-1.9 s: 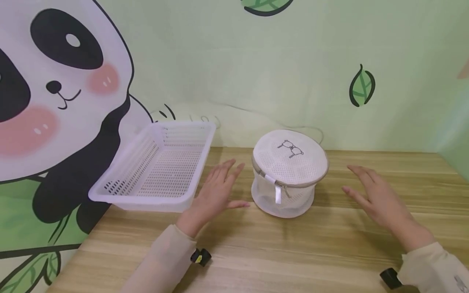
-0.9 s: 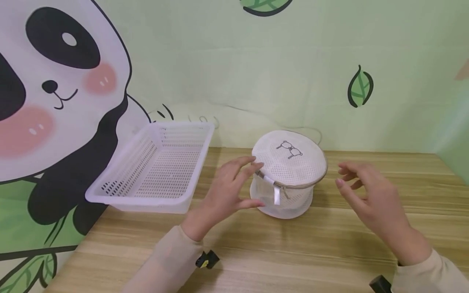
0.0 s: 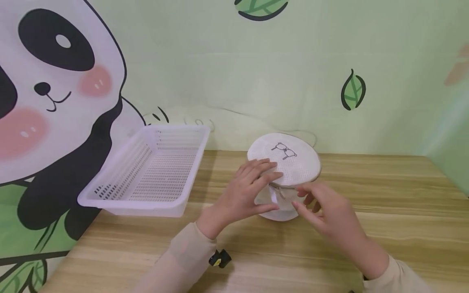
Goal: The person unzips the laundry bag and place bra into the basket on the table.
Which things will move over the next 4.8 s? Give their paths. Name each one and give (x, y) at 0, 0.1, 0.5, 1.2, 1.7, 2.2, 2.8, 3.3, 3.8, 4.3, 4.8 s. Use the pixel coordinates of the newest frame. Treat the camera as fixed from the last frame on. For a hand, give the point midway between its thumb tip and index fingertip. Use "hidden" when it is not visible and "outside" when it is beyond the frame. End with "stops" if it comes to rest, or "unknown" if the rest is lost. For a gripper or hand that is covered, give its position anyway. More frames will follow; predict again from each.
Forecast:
right hand: (289, 193) (287, 194) (282, 194) (278, 199) (278, 200) (277, 200) (280, 202) (283, 201) stops

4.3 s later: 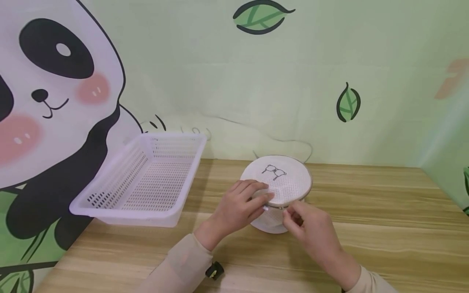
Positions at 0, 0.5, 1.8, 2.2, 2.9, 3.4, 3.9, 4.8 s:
left hand: (264, 196) (264, 197) (257, 191) (253, 187) (251, 185) (249, 184) (247, 182) (246, 180)
right hand: (281, 211) (282, 212) (288, 206) (290, 205) (292, 206) (292, 205) (292, 205) (288, 204)

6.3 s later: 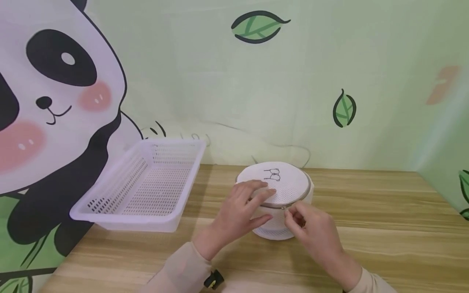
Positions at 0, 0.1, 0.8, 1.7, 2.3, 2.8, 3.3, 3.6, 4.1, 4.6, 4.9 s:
left hand: (268, 200) (269, 200) (270, 204) (267, 202) (266, 202) (265, 202) (262, 200) (261, 200) (257, 196) (252, 192) (251, 191)
right hand: (282, 211) (282, 211) (278, 215) (274, 219) (275, 219) (279, 218) (281, 215) (281, 216) (283, 214) stops

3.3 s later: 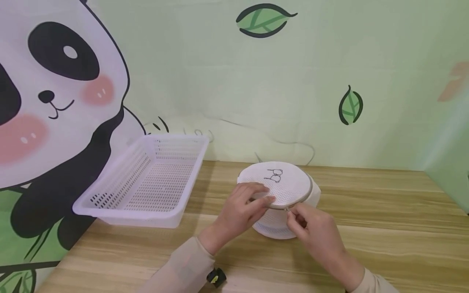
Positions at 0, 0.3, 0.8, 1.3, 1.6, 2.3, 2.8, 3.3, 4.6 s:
left hand: (265, 198) (264, 197) (260, 193) (255, 189) (254, 188) (252, 186) (252, 186) (250, 183) (246, 180)

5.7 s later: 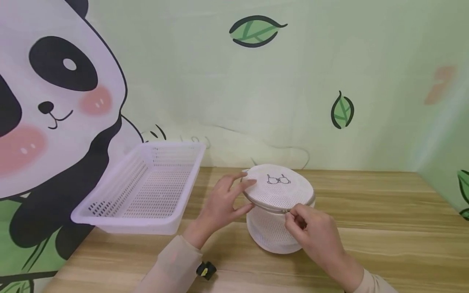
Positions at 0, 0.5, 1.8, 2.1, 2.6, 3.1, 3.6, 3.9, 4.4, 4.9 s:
left hand: (250, 190) (265, 202) (270, 209) (269, 210) (266, 208) (266, 208) (264, 207) (264, 207) stops
right hand: (284, 215) (283, 214) (278, 218) (277, 219) (276, 221) (279, 219) (282, 219) (284, 218) (286, 217) (288, 216)

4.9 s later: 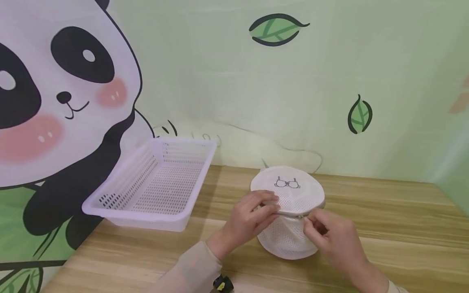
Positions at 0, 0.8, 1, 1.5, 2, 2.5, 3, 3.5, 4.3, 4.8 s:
left hand: (273, 207) (269, 204) (268, 203) (267, 200) (266, 199) (265, 198) (260, 195) stops

